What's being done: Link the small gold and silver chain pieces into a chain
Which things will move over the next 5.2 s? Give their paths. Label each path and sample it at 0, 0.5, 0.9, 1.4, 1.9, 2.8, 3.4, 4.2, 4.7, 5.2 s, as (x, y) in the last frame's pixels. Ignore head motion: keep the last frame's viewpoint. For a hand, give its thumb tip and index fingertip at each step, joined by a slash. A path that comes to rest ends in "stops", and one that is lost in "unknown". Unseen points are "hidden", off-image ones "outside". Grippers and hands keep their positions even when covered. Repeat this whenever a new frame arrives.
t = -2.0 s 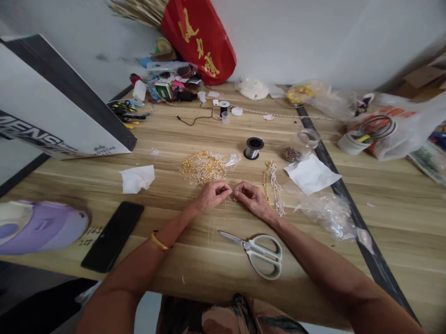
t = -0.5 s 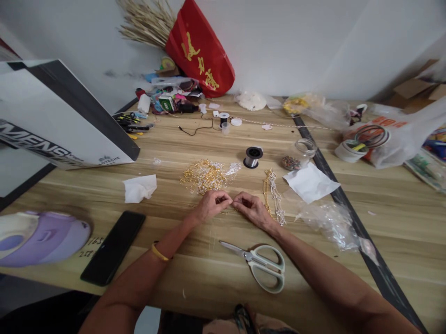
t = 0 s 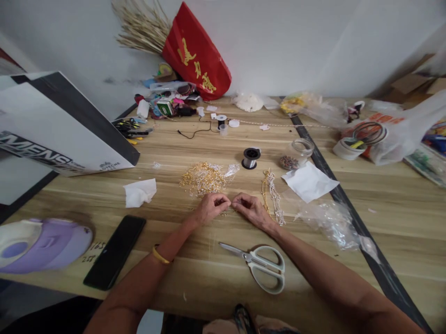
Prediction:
left hand: (231, 204)/(230, 208) (228, 199)/(227, 205) (218, 194)/(225, 191) (216, 192)/(218, 193) (219, 188)/(225, 186) (218, 185)/(223, 185) (226, 184)/(224, 186) (221, 182)/(221, 185) (220, 180)/(220, 184) (222, 186)/(222, 187)

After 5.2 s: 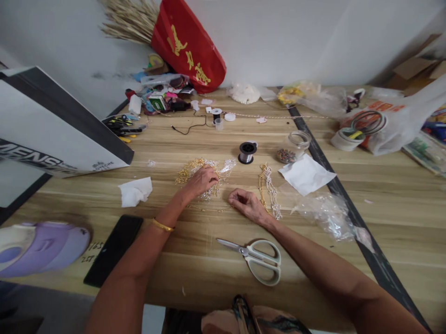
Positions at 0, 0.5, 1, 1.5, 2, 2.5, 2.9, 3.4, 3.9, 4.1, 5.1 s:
tiny chain piece: hidden hidden hidden hidden hidden hidden hidden (219, 180) (223, 195) stops
left hand: (218, 182)/(218, 184) (215, 180)/(216, 184) (217, 177)/(217, 181) (214, 179)/(215, 182) (218, 181)/(217, 182) (219, 180)/(217, 183) (219, 181)/(217, 183) (217, 180)/(217, 182) (224, 197)/(223, 197) stops

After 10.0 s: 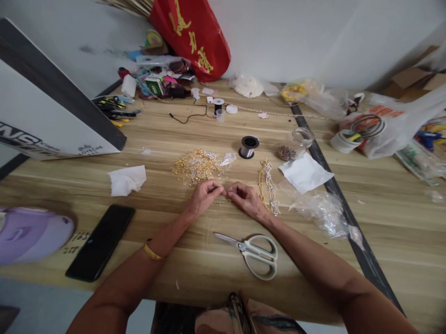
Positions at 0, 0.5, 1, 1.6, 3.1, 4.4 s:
left hand: (225, 190)/(223, 193) (223, 187)/(221, 190) (222, 187)/(220, 189) (223, 188)/(222, 191) (228, 199)/(230, 200) (227, 193)/(226, 196)

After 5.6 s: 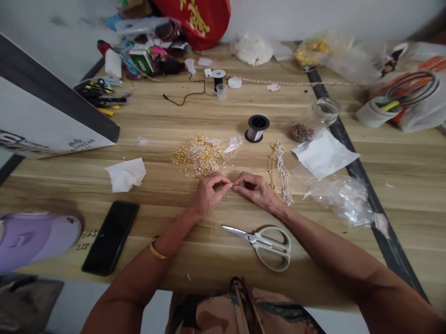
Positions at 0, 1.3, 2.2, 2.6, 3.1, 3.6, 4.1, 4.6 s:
left hand: (233, 185)/(230, 189) (230, 184)/(230, 188) (214, 172)/(215, 175) (219, 176)/(220, 177) (220, 177)/(221, 179) (217, 176)/(218, 178) (215, 176)/(218, 177) (206, 167)/(208, 167)

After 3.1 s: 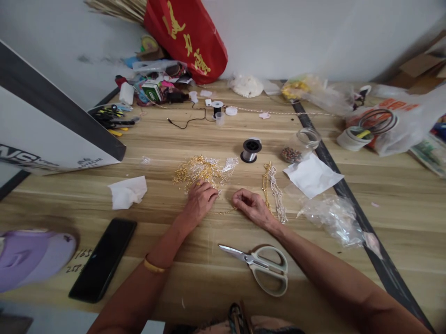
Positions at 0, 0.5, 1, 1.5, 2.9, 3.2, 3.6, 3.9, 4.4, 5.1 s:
left hand: (218, 195)/(219, 197) (215, 193)/(216, 196) (213, 193)/(216, 194) (205, 185)/(207, 185) (206, 184)/(208, 184) (210, 181)/(211, 181) (212, 183)/(214, 183) (206, 183)/(206, 183) (206, 187)/(208, 189) (203, 186)/(213, 185)

